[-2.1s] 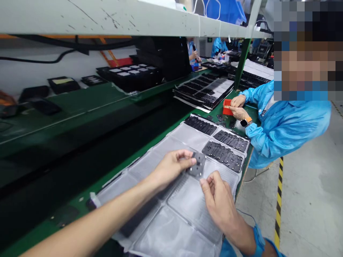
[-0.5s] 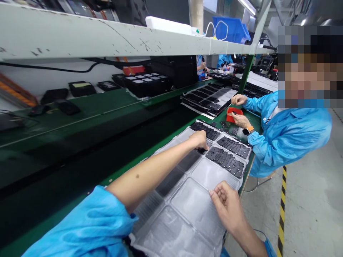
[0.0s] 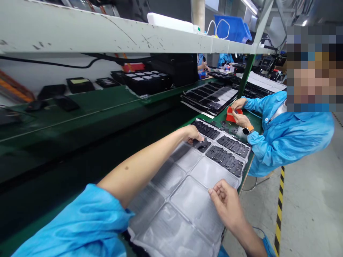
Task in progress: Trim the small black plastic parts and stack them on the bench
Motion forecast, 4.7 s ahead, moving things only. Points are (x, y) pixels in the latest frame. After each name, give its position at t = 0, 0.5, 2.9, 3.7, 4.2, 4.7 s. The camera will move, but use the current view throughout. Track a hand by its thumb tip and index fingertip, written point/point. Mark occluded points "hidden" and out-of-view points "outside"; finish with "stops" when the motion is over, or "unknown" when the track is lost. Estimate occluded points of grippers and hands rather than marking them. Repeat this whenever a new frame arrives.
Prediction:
right hand: (208, 189)/(212, 197) (208, 189)/(212, 197) outside outside outside outside

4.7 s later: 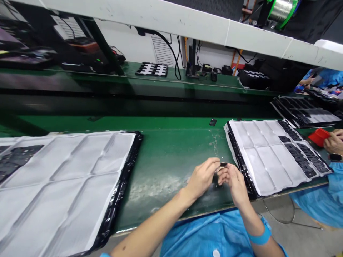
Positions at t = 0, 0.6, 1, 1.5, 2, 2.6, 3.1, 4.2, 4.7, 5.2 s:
small black plastic plate: (223, 165) (203, 165) (198, 160) (201, 158) (204, 159) (208, 160) (208, 163) (219, 161) (217, 161) (214, 165)
left hand: (216, 168)/(221, 166) (200, 167)/(201, 178) (195, 163)/(196, 174) (197, 161)/(198, 172) (202, 160)/(203, 171) (202, 154)/(202, 170) (203, 158)/(202, 170) (214, 156)/(217, 159) (212, 157)/(215, 161) (207, 158)/(211, 164)
right hand: (229, 167)/(222, 167) (210, 164)/(205, 168) (204, 154)/(200, 161) (206, 153)/(203, 160) (212, 161)/(205, 159) (212, 160)/(205, 162) (213, 162)/(206, 165) (223, 160)/(217, 164) (221, 161)/(216, 167) (217, 165)/(211, 165)

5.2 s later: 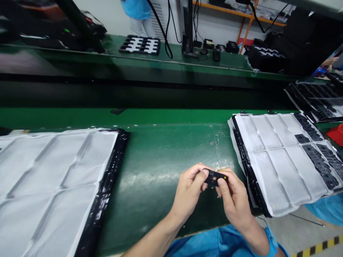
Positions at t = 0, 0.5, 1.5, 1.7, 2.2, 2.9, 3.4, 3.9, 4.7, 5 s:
small black plastic plate: (216, 178) (213, 180) (207, 185) (203, 186) (196, 185) (173, 148) (171, 144) stops
small black plastic plate: (118, 111) (118, 111) (118, 111) (118, 111) (118, 111) (118, 111) (134, 108) (130, 113) hidden hidden
left hand: (207, 168)/(212, 176) (205, 173)/(208, 182) (200, 179)/(202, 187) (197, 181)/(200, 189) (192, 179)/(194, 193) (171, 144)/(170, 145) (150, 118)/(146, 117) unknown
right hand: (220, 180)/(212, 179) (221, 177)/(218, 177) (214, 176)/(211, 182) (210, 178)/(208, 184) (203, 174)/(207, 188) (204, 186)/(194, 178) (214, 177)/(214, 160) (215, 175)/(210, 176) (199, 178)/(192, 177) (201, 177)/(194, 183)

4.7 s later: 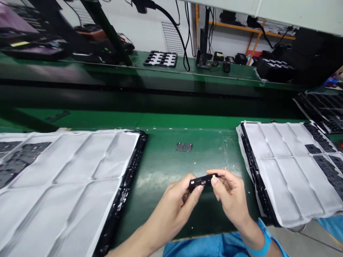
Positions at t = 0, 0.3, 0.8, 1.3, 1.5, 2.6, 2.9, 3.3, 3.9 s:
small black plastic plate: (203, 181) (206, 183) (200, 174) (207, 168) (207, 171) (208, 172) (213, 172) (221, 170) (229, 171)
left hand: (202, 186)/(196, 199) (202, 189)/(197, 203) (202, 184)/(197, 197) (203, 173)/(199, 189) (202, 171)/(200, 187) (203, 173)/(200, 187) (205, 174)/(203, 187) (210, 174)/(208, 187) (215, 174)/(214, 186)
right hand: (211, 178)/(205, 177) (212, 178)/(206, 183) (212, 181)/(206, 181) (218, 175)/(213, 181) (218, 178)/(210, 181) (219, 181)/(210, 182) (222, 180)/(214, 182) (226, 180)/(220, 180) (231, 179)/(224, 178)

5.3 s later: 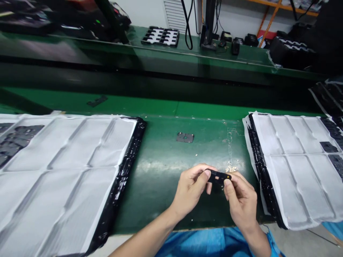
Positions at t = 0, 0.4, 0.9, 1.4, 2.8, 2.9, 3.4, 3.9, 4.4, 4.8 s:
small black plastic plate: (219, 177) (216, 181) (215, 182) (210, 183) (182, 143) (184, 141) stops
small black plastic plate: (99, 101) (99, 101) (99, 101) (99, 101) (99, 101) (99, 101) (99, 101) (110, 96) (127, 88) (202, 193)
left hand: (213, 169)/(217, 173) (212, 174)/(214, 176) (209, 178)/(214, 179) (204, 180)/(211, 180) (178, 142)/(178, 140) (180, 138)/(181, 136) (163, 121)/(165, 120) unknown
right hand: (227, 181)/(219, 180) (225, 177)/(218, 175) (224, 176)/(217, 179) (219, 176)/(213, 179) (205, 179)/(200, 178) (206, 179)/(201, 180) (194, 175)/(189, 159) (223, 177)/(221, 165) (215, 177)/(209, 173) (212, 174)/(206, 163)

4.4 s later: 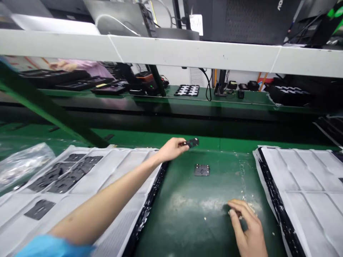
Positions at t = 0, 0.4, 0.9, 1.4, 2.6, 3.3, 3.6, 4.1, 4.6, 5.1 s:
small black plastic plate: (191, 143) (236, 201) (243, 201) (239, 195) (240, 198) (262, 196) (249, 197) (239, 201) (233, 201) (231, 201)
left hand: (189, 147)/(186, 151) (219, 207)/(211, 224) (224, 215)/(223, 229) (225, 208)/(221, 222) (225, 201)/(222, 217) (237, 210)/(248, 206) (238, 203)/(239, 215) (233, 201)/(236, 210) (231, 203)/(232, 216) (228, 202)/(232, 219)
right hand: (232, 212)/(226, 206) (230, 204)/(224, 194) (237, 204)/(230, 211) (238, 209)/(231, 209) (242, 213)/(233, 208) (260, 206)/(254, 205) (264, 214)/(255, 207) (246, 211)/(241, 208) (242, 211)/(238, 212) (241, 212)/(236, 212)

